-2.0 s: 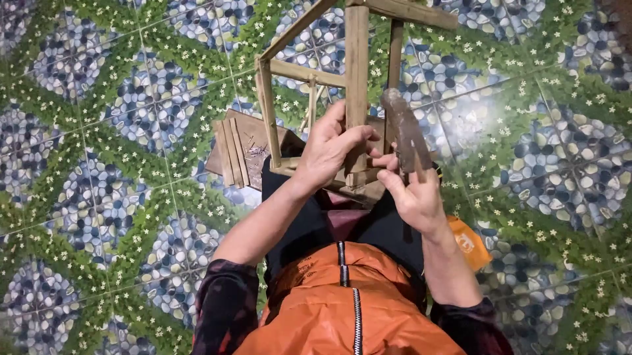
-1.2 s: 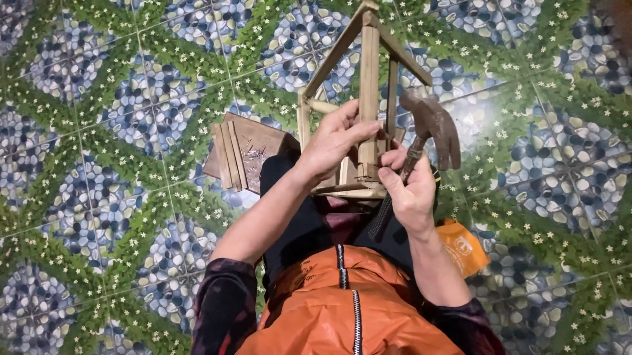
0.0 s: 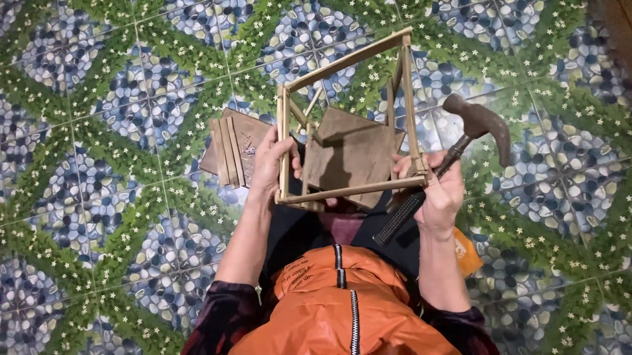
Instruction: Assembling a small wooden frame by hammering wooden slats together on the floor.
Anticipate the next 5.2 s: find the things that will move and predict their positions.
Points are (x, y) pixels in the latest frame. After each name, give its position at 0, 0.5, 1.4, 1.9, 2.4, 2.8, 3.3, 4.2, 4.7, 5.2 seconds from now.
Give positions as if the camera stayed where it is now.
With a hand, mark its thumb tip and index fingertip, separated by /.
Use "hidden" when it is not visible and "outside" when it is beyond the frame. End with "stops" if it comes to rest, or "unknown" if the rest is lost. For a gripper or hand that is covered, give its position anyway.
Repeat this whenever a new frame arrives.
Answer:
wooden slat frame: (348, 128) (355, 135) (362, 138) (368, 148) (370, 140) (364, 138) (366, 141) (374, 127) (379, 127) (373, 130)
claw hammer: (450, 160) (448, 172) (439, 184) (439, 186) (451, 172) (442, 168) (441, 174) (448, 165) stops
left hand: (291, 140)/(287, 124) (299, 140)/(292, 118) (301, 134)/(299, 116) (304, 131)/(310, 124) (302, 122)/(311, 114) (302, 122)/(309, 115) (303, 120)/(309, 113) (311, 103)/(318, 93) (312, 141)/(307, 115) (311, 158)/(306, 132)
right hand: (425, 165)/(431, 166) (431, 178)/(436, 175) (427, 189)/(430, 183) (431, 184)/(431, 182) (435, 171)/(443, 170) (425, 169)/(434, 169) (423, 172)/(432, 175) (431, 160)/(437, 164) stops

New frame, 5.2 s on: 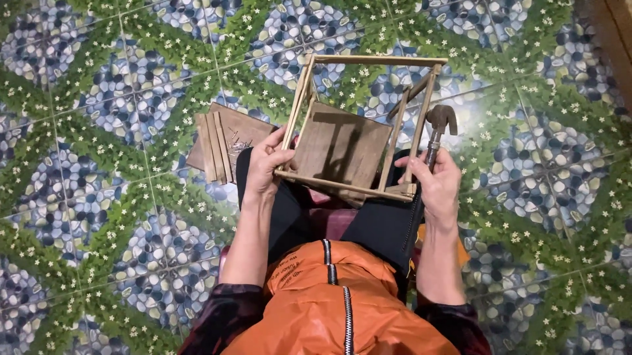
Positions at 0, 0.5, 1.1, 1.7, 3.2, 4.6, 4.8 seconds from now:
wooden slat frame: (357, 125) (354, 132) (352, 135) (337, 131) (311, 132) (339, 144) (340, 142)
claw hammer: (431, 161) (433, 164) (435, 169) (416, 166) (365, 175) (444, 143) (445, 142)
left hand: (296, 154)/(291, 127) (291, 162)/(295, 146) (294, 184)/(290, 144) (277, 173)/(270, 149) (263, 193)/(251, 168) (275, 195)/(272, 182) (275, 187)/(277, 172)
right hand: (409, 157)/(419, 159) (410, 167)/(423, 167) (409, 170)/(427, 168) (392, 162)/(402, 164) (372, 145)/(369, 142) (407, 166)/(432, 133) (403, 168)/(434, 133)

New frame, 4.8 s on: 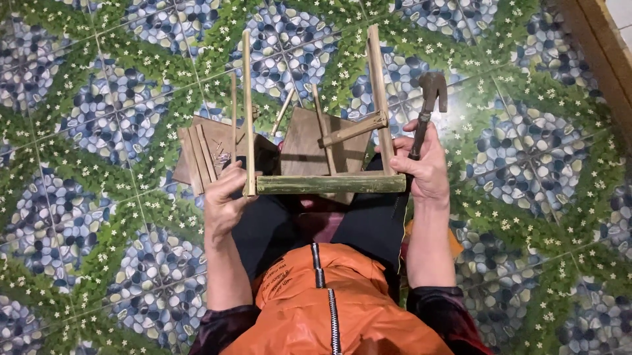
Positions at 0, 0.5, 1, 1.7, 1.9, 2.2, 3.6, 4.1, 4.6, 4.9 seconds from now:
wooden slat frame: (318, 141) (318, 142) (310, 143) (295, 142) (297, 143) (303, 139) (297, 144) (311, 157) (321, 165) (324, 163)
claw hammer: (420, 133) (413, 135) (398, 137) (380, 144) (379, 145) (392, 141) (389, 146) (404, 146) stops
left hand: (258, 192)/(258, 176) (267, 191)/(273, 174) (255, 170)/(261, 171) (260, 194)/(253, 188) (263, 193)/(255, 188) (267, 195)/(262, 173) (256, 186)/(245, 164) (245, 183)/(242, 160) (255, 179)/(258, 160) (263, 176)/(267, 159)
right hand: (382, 162)/(409, 125) (378, 164)/(404, 128) (368, 164)/(390, 130) (352, 165)/(369, 135) (352, 162)/(367, 136) (363, 153)/(385, 128) (366, 160)/(379, 137) (379, 164)/(394, 137) (386, 159)/(401, 136) (381, 154)/(395, 134)

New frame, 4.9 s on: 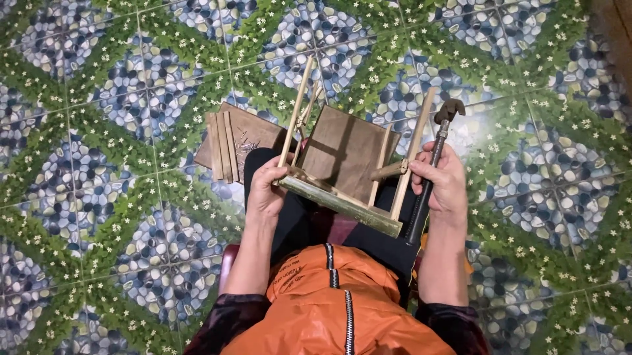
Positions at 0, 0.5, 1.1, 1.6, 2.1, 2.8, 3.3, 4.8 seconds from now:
wooden slat frame: (351, 166) (349, 164) (350, 162) (353, 162) (355, 162) (360, 160) (363, 160) (356, 160)
flat wooden slat: (224, 147) (224, 147) (224, 147) (224, 147) (224, 147) (224, 147) (222, 145) (318, 131)
left hand: (289, 170)/(294, 154) (287, 167)/(293, 154) (284, 162)/(292, 151) (285, 157)/(287, 141) (289, 155)/(290, 137) (216, 161)/(214, 164) (225, 179)/(213, 184) (262, 145)/(255, 140)
right hand: (411, 164)/(427, 146) (408, 159)/(422, 146) (408, 161)/(421, 145) (408, 161)/(421, 146) (409, 162)/(421, 146) (413, 158)/(422, 145) (416, 158)/(422, 147) (406, 159)/(414, 145)

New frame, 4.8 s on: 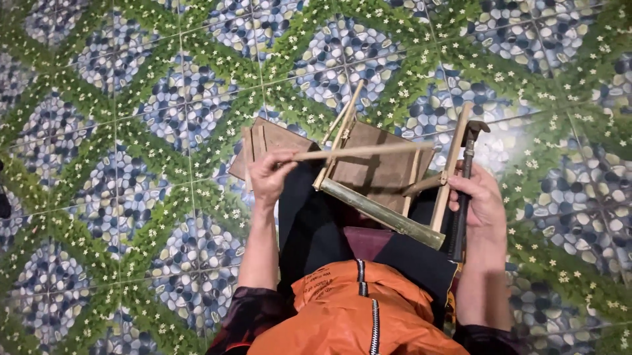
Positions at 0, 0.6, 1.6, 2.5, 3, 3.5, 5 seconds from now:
flat wooden slat: (360, 151) (385, 168) (375, 147) (382, 154) (385, 154) (380, 153) (362, 137)
left hand: (302, 162)/(296, 157) (318, 166)/(316, 165) (315, 131)/(309, 121) (318, 130)/(315, 123) (320, 129)/(319, 121) (317, 122)/(320, 113) (338, 147)/(324, 139)

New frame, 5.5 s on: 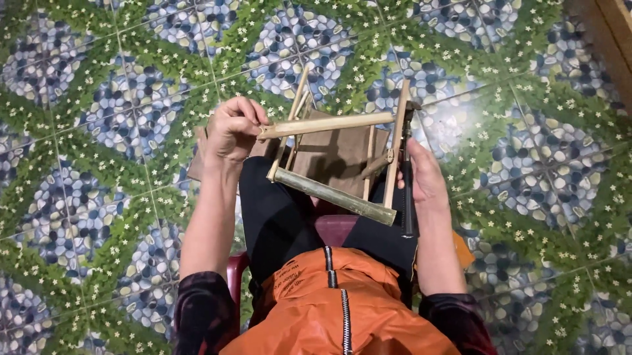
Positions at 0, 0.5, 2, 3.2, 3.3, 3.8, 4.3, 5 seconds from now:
flat wooden slat: (326, 124) (324, 144) (335, 136) (338, 138) (338, 138) (339, 139) stops
left hand: (259, 131)/(248, 124) (254, 135)/(243, 126) (270, 105)/(276, 96) (274, 107)/(273, 91) (273, 109)/(272, 91) (275, 115)/(272, 89) (279, 119)/(271, 87) (286, 124)/(274, 85)
right hand: (404, 139)/(400, 152) (402, 142)/(403, 151) (394, 154)/(400, 152) (395, 156)/(399, 149) (396, 156)/(398, 150) (398, 156)/(399, 148) (402, 157)/(398, 146) (407, 156)/(399, 141)

